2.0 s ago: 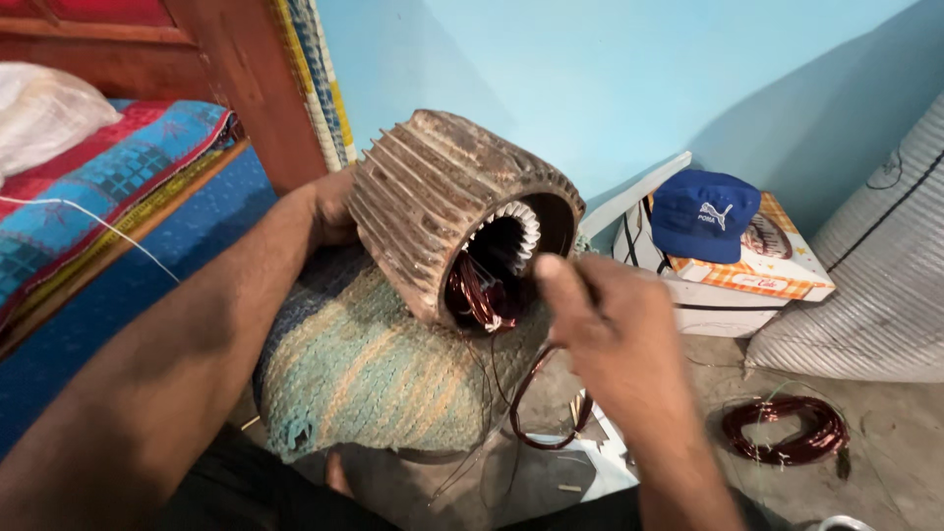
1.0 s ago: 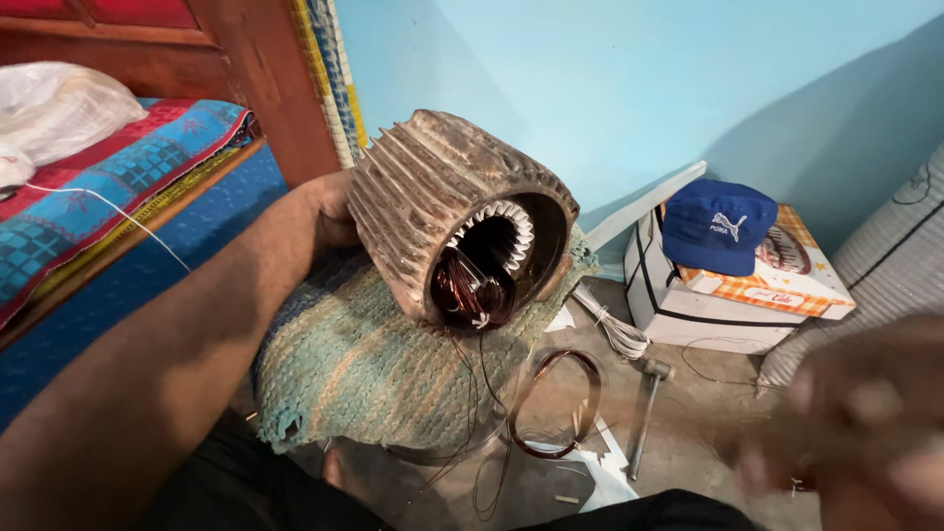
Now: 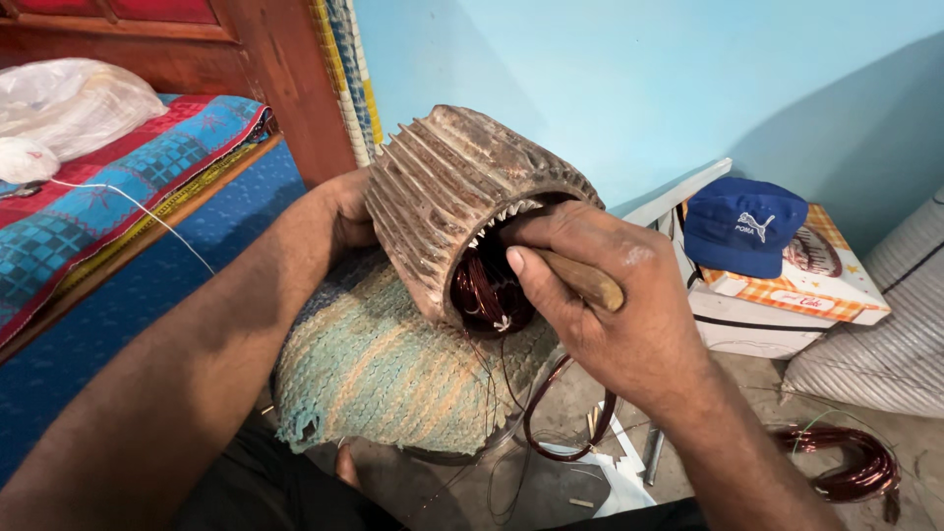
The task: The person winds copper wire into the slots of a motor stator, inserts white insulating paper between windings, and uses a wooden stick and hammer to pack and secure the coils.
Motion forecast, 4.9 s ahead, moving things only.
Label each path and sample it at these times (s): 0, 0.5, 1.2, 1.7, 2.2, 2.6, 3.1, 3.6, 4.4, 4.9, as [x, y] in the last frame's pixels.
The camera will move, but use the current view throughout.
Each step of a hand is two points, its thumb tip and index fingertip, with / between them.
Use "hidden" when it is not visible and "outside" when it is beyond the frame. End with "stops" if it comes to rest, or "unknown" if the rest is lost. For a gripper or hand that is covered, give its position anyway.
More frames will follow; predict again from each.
wooden stick: [558, 265] [600, 250] [642, 302] [589, 275] [605, 298] [590, 300] [584, 283] [589, 296] [560, 266] [581, 276]
left hand: [435, 186]/[447, 196] [436, 181]/[450, 194] [435, 163]/[456, 186] [438, 169]/[461, 190] [433, 167]/[458, 171] [432, 188]/[450, 192] [440, 174]/[457, 137] [435, 187]/[458, 175] [433, 187]/[446, 195] [433, 181]/[445, 199]
right hand: [515, 260]/[511, 237] [539, 220]/[529, 237] [608, 290]/[590, 280] [548, 251]/[535, 240] [581, 282]/[570, 261] [550, 296]/[543, 270] [548, 272]/[543, 248] [556, 286]/[551, 259] [515, 256]/[518, 247] [537, 258]/[534, 246]

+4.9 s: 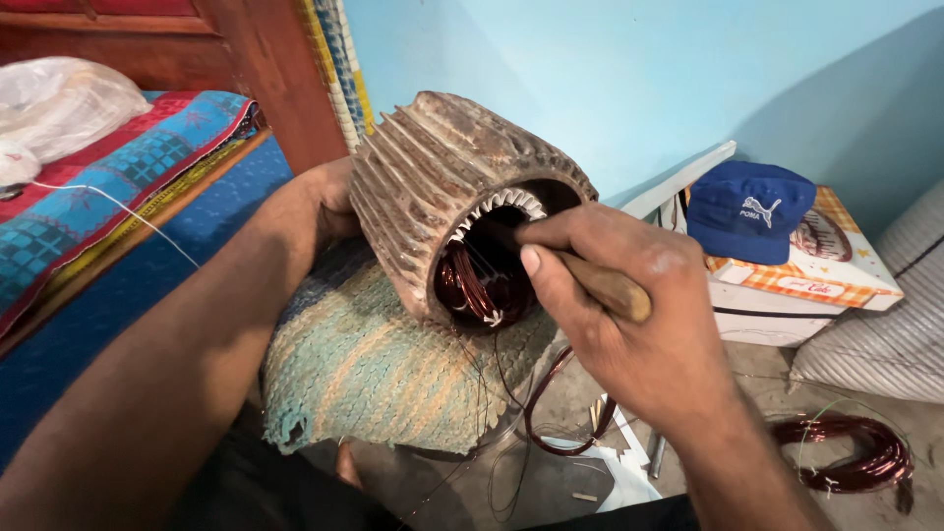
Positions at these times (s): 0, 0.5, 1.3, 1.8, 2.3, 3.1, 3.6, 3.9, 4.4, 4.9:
wooden stick: [572, 268] [603, 303] [558, 277] [677, 285] [690, 345] [571, 292] [729, 311] [578, 275] [639, 342] [696, 308]
ribbed metal motor stator: [470, 211] [470, 212] [477, 211] [481, 214] [482, 215] [481, 214] [490, 213] [485, 213] [491, 213] [483, 210]
left hand: [424, 173]/[437, 191] [425, 184]/[435, 192] [427, 174]/[441, 189] [430, 175]/[446, 188] [426, 151]/[455, 162] [427, 164]/[451, 177] [433, 164]/[455, 171] [429, 165]/[451, 177] [431, 159]/[454, 172] [430, 173]/[449, 180]
right hand: [526, 251]/[523, 238] [567, 292]/[566, 256] [516, 263]/[514, 241] [602, 277]/[584, 268] [618, 304]/[596, 276] [514, 282]/[514, 264] [677, 289]/[644, 277] [544, 276]/[535, 261] [601, 336]/[591, 322] [660, 280]/[646, 261]

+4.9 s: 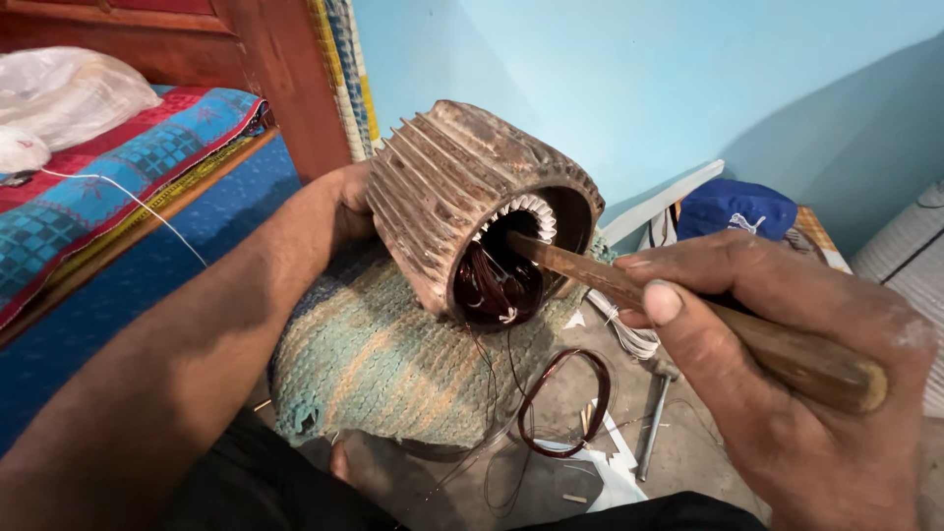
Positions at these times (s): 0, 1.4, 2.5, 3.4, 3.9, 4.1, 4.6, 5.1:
wooden stick: [693, 313] [699, 315] [551, 264] [734, 354] [688, 337] [672, 323] [571, 270] [704, 321]
left hand: [435, 177]/[452, 185] [440, 159]/[464, 175] [438, 173]/[458, 186] [431, 168]/[448, 183] [422, 174]/[434, 187] [426, 183]/[450, 184] [437, 189]/[455, 187] [433, 163]/[455, 177]
right hand: [661, 286]/[648, 268] [639, 286]/[619, 275] [510, 260]/[516, 265] [706, 319]/[684, 305] [668, 317]/[655, 296] [642, 290]/[632, 270] [542, 266]/[545, 252] [626, 286]/[606, 281]

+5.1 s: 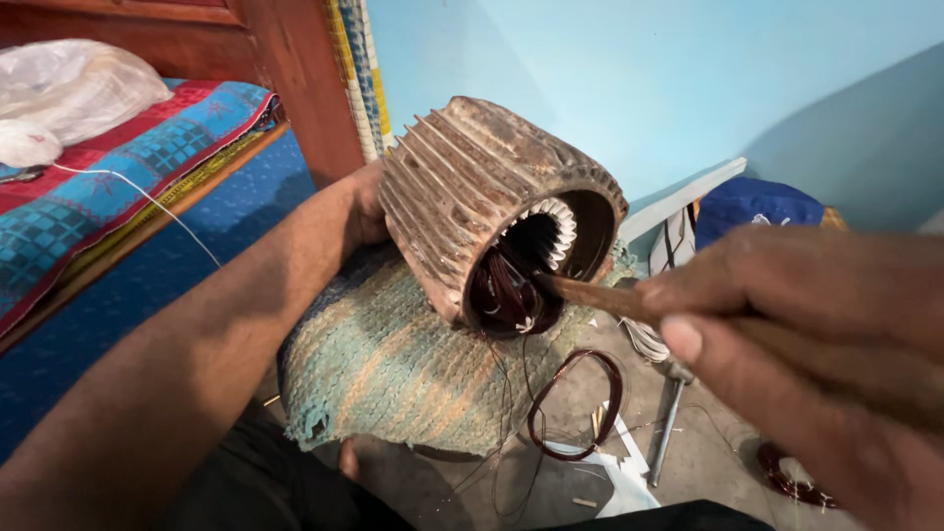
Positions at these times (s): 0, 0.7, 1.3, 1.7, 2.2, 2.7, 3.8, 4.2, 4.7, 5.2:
wooden stick: [737, 336] [622, 290] [704, 377] [738, 321] [729, 321] [623, 290] [604, 281] [634, 273] [589, 284] [749, 327]
left hand: [446, 159]/[468, 175] [450, 157]/[475, 169] [445, 153]/[473, 173] [446, 178]/[467, 175] [446, 174]/[464, 185] [447, 174]/[466, 182] [451, 168]/[474, 182] [429, 182]/[471, 176] [445, 163]/[469, 172] [447, 181]/[461, 191]
right hand: [653, 297]/[630, 290] [579, 271]/[570, 251] [627, 333]/[610, 336] [716, 293]/[689, 277] [704, 294]/[677, 281] [571, 265]/[558, 255] [562, 275]/[556, 246] [590, 246]/[582, 226] [490, 243]/[493, 244] [721, 292]/[682, 287]

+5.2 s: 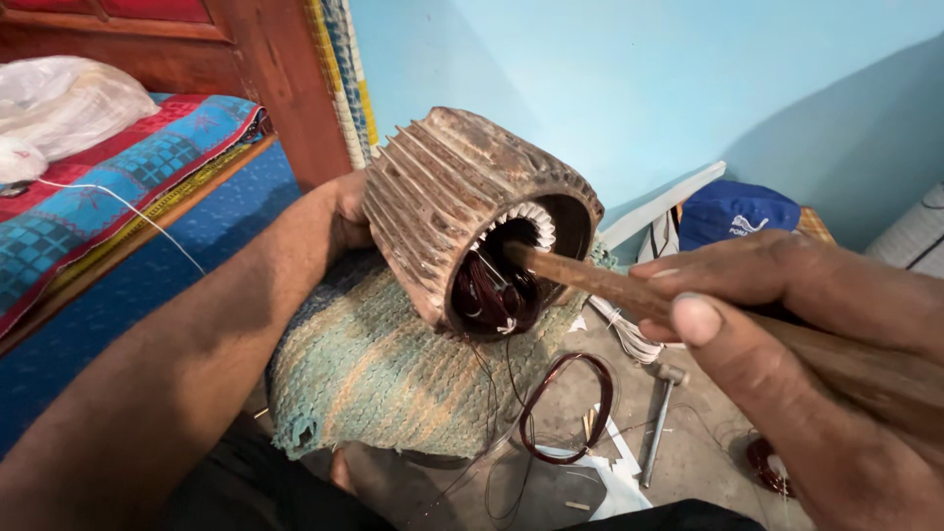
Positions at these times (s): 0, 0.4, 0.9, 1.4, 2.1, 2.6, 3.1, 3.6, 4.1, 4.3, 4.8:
wooden stick: [715, 324] [687, 317] [631, 279] [711, 331] [553, 284] [614, 370] [674, 334] [684, 356] [697, 326] [684, 319] [573, 265]
left hand: [434, 189]/[448, 200] [422, 201]/[436, 201] [431, 185]/[453, 195] [428, 143]/[458, 161] [437, 186]/[454, 188] [433, 171]/[456, 185] [434, 183]/[455, 189] [431, 167]/[457, 188] [431, 188]/[451, 191] stops
right hand: [688, 292]/[653, 288] [651, 288]/[628, 274] [521, 251]/[516, 261] [645, 314]/[624, 296] [512, 287]/[514, 273] [592, 376]/[575, 331] [627, 316]/[607, 285] [607, 329]/[594, 322] [674, 316]/[656, 295] [665, 308]/[645, 288] [538, 256]/[534, 247]

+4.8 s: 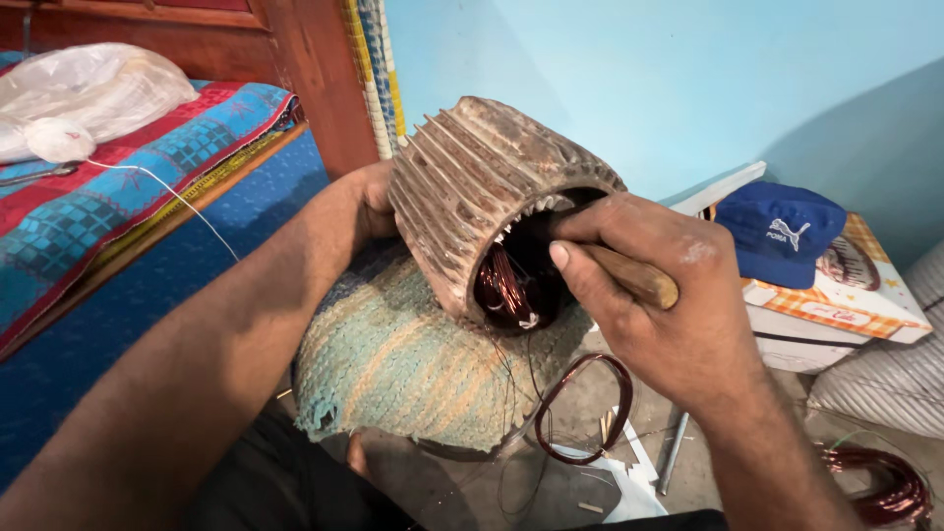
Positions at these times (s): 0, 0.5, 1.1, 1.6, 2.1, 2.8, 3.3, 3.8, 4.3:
wooden stick: [605, 263] [614, 264] [754, 331] [615, 294] [600, 276] [747, 370] [747, 337] [612, 291] [634, 281]
left hand: [459, 187]/[475, 186] [461, 182]/[478, 184] [455, 130]/[491, 151] [458, 140]/[490, 150] [462, 177]/[479, 183] [463, 167]/[483, 177] [455, 175]/[474, 188] stops
right hand: [568, 252]/[565, 243] [578, 260]/[578, 245] [708, 332]/[680, 317] [586, 291]/[576, 270] [570, 271]/[570, 258] [719, 352]/[705, 321] [730, 322]/[710, 304] [583, 274]/[578, 255] [598, 261]/[597, 246]

